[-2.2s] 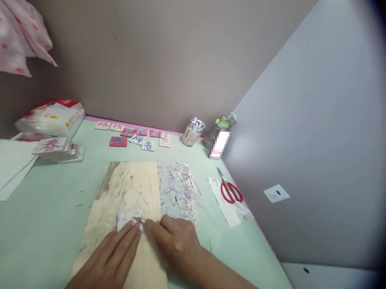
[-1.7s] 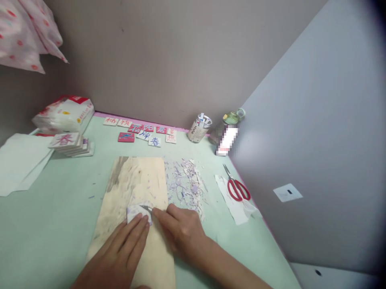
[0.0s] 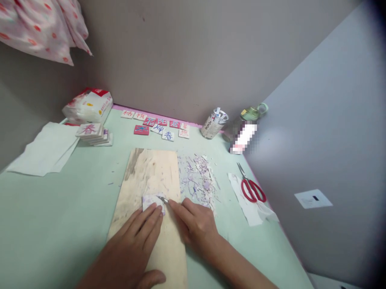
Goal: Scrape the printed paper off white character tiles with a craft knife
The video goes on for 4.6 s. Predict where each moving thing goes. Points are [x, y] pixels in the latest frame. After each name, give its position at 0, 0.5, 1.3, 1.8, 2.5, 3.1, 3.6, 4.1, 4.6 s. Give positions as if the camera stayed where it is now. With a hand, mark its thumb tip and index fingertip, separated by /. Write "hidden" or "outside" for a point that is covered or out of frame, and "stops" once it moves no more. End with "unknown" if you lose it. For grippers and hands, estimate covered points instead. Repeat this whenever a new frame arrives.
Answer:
left hand: [168, 269]/[170, 214] [167, 268]/[164, 218] [168, 269]/[170, 215] [168, 268]/[165, 218] [158, 243]/[163, 220] [162, 249]/[165, 223] [163, 251]/[167, 222] [163, 251]/[165, 222] [166, 251]/[164, 222]

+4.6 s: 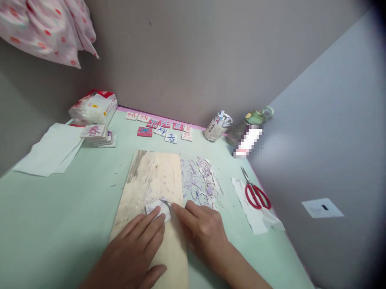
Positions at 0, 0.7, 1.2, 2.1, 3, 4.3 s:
silver craft knife: [171, 205] [173, 204] [174, 212] [169, 207] [172, 213] [173, 211]
right hand: [183, 214]/[173, 207] [184, 210]/[174, 204] [186, 223]/[176, 212] [183, 220]/[173, 211] [185, 223]/[174, 213] [186, 218]/[175, 213]

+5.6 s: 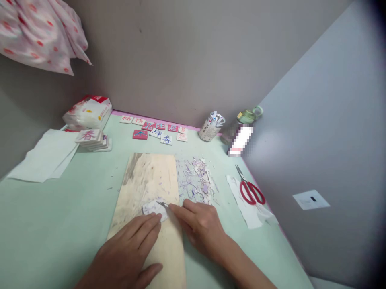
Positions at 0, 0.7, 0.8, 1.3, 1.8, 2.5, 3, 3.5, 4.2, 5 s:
silver craft knife: [168, 206] [179, 199] [182, 199] [177, 211] stops
left hand: [158, 253]/[162, 224] [156, 250]/[162, 226] [155, 246]/[160, 228] [156, 228]/[154, 203] [157, 227]/[155, 202] [150, 223]/[154, 203] [153, 225]/[153, 203] stops
right hand: [179, 214]/[170, 208] [187, 204]/[179, 201] [190, 200]/[181, 200] [186, 212]/[179, 212] [188, 214]/[180, 215] [185, 214]/[177, 213] [184, 214]/[178, 215] stops

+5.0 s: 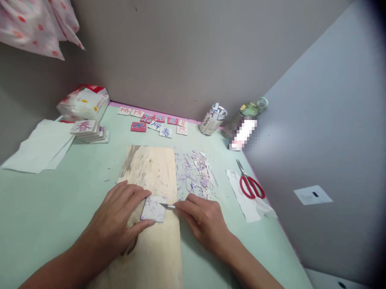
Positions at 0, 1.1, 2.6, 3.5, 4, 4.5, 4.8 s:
white square tile with a blue character: [154, 209] [154, 210] [153, 202] stops
silver craft knife: [173, 207] [171, 216] [167, 206] [166, 209] [165, 208] [166, 205] [166, 198]
left hand: [153, 218]/[151, 196] [152, 218]/[151, 195] [149, 243]/[161, 218] [151, 243]/[164, 218] [151, 243]/[166, 216] [150, 244]/[163, 218] [149, 244]/[163, 217]
right hand: [184, 208]/[176, 209] [180, 213]/[173, 215] [180, 218]/[169, 208] [178, 221]/[168, 210] [176, 221]/[167, 210] [177, 216]/[168, 206] [179, 211]/[169, 203]

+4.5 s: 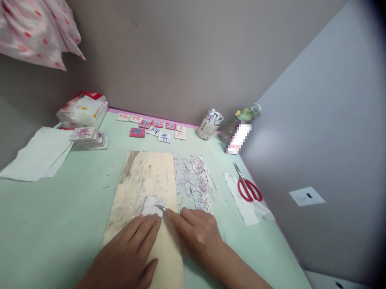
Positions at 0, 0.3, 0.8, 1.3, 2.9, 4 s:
silver craft knife: [166, 210] [166, 203] [166, 207] [179, 193] [171, 201] [170, 217]
left hand: [150, 251]/[163, 223] [149, 251]/[163, 223] [150, 250]/[162, 223] [148, 231]/[155, 208] unknown
right hand: [177, 221]/[168, 211] [179, 216]/[169, 207] [179, 215]/[168, 207] [184, 200]/[177, 190] [167, 176]/[157, 178] [187, 223]/[172, 215]

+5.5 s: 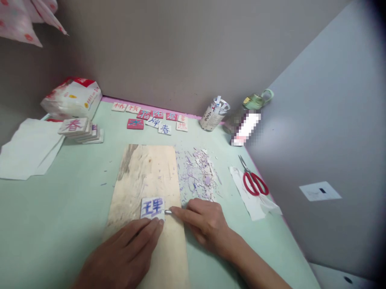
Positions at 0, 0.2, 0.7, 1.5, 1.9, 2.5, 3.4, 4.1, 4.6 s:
left hand: [145, 247]/[161, 230] [145, 246]/[162, 229] [148, 245]/[163, 230] [142, 248]/[160, 232] [149, 242]/[165, 227] [150, 248]/[167, 231] [146, 243]/[164, 232] [151, 249]/[163, 234] [153, 246]/[163, 230]
right hand: [190, 215]/[175, 211] [189, 212]/[175, 209] [191, 215]/[177, 211] [185, 222]/[174, 214] [191, 215]/[178, 211] [187, 218]/[174, 211] [192, 217]/[176, 212] [193, 215]/[178, 209] [191, 209]/[177, 206]

